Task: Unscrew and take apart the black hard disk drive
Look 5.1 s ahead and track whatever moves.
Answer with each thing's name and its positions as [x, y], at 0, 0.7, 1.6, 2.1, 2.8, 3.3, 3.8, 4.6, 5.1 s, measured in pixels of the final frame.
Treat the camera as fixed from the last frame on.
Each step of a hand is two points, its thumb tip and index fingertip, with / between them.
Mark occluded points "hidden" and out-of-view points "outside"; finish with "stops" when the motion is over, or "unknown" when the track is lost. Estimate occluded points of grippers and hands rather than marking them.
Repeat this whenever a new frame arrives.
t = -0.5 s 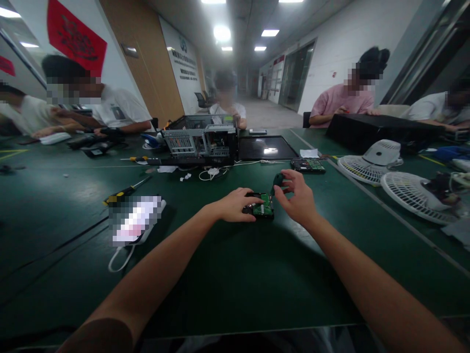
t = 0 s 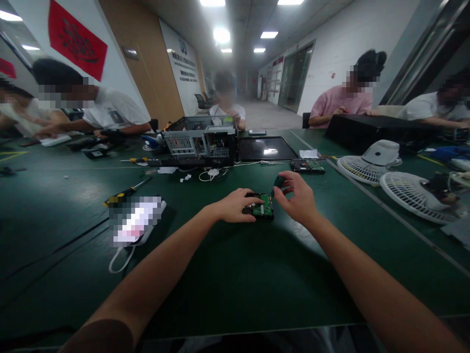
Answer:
dark green-handled screwdriver: [278, 184] [274, 183] [276, 186] [280, 184] [278, 184] [313, 177] [308, 190] hidden hidden
right hand: [276, 189]/[279, 174] [275, 189]/[277, 173] [273, 190]/[276, 178] [277, 187]/[281, 175] [277, 188]/[280, 173] [307, 178]/[312, 165] [306, 188]/[305, 183] [291, 189]/[290, 190] [292, 188]/[289, 181]

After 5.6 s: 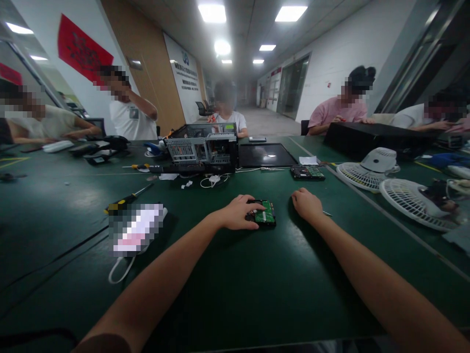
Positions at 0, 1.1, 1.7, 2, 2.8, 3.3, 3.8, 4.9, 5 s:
dark green-handled screwdriver: hidden [285, 213] [283, 213] [283, 214] [283, 212] [284, 212] [291, 212] [290, 200] [291, 200]
right hand: [293, 196]/[293, 198] [274, 215]/[272, 216] [273, 214]/[271, 216] [274, 214]/[271, 216] [272, 215]/[270, 216] [272, 215]/[273, 214] [285, 196]/[285, 195] [298, 188]/[294, 193] [298, 188]/[293, 193]

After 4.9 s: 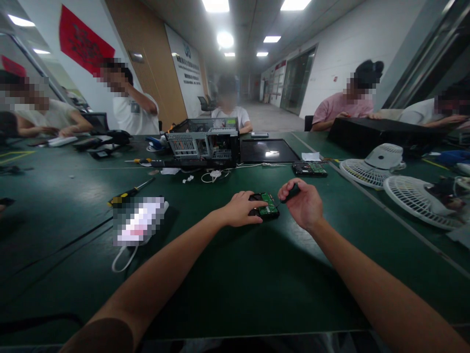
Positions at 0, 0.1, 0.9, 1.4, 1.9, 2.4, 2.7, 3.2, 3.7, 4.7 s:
right hand: [299, 182]/[294, 187] [298, 182]/[293, 187] [293, 183]/[285, 185] [299, 178]/[295, 182] [298, 179]/[295, 184] [294, 180]/[290, 185] [291, 181]/[283, 185] [289, 183]/[282, 186] [292, 182]/[278, 182] [288, 183]/[277, 179]

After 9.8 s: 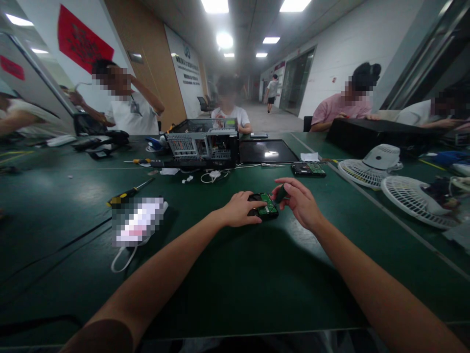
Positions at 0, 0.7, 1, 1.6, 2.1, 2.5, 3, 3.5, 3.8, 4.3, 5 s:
dark green-handled screwdriver: [280, 196] [278, 196] [282, 200] [284, 212] [284, 211] [284, 211] [284, 211] [285, 212] [285, 213] [287, 213] [290, 217]
black hard disk drive with green circuit board: [264, 206] [264, 207] [262, 211] [260, 221] [260, 221] [260, 221] [260, 221] [261, 221] [259, 221] [259, 226] [261, 227]
left hand: [262, 221]/[267, 204] [262, 222]/[267, 204] [261, 226]/[266, 208] [259, 237]/[262, 216] [255, 238]/[261, 218] [255, 238]/[261, 218] [254, 238]/[260, 219] [255, 238]/[260, 219] [254, 240]/[260, 220] [254, 246]/[260, 223] [255, 248]/[261, 224]
right hand: [285, 185]/[278, 183] [285, 182]/[277, 186] [288, 185]/[279, 188] [294, 198]/[279, 199] [296, 198]/[285, 200] [296, 198]/[283, 200] [295, 198]/[283, 201] [295, 200]/[283, 202] [295, 202]/[283, 201] [298, 201]/[287, 199] [298, 202]/[288, 203]

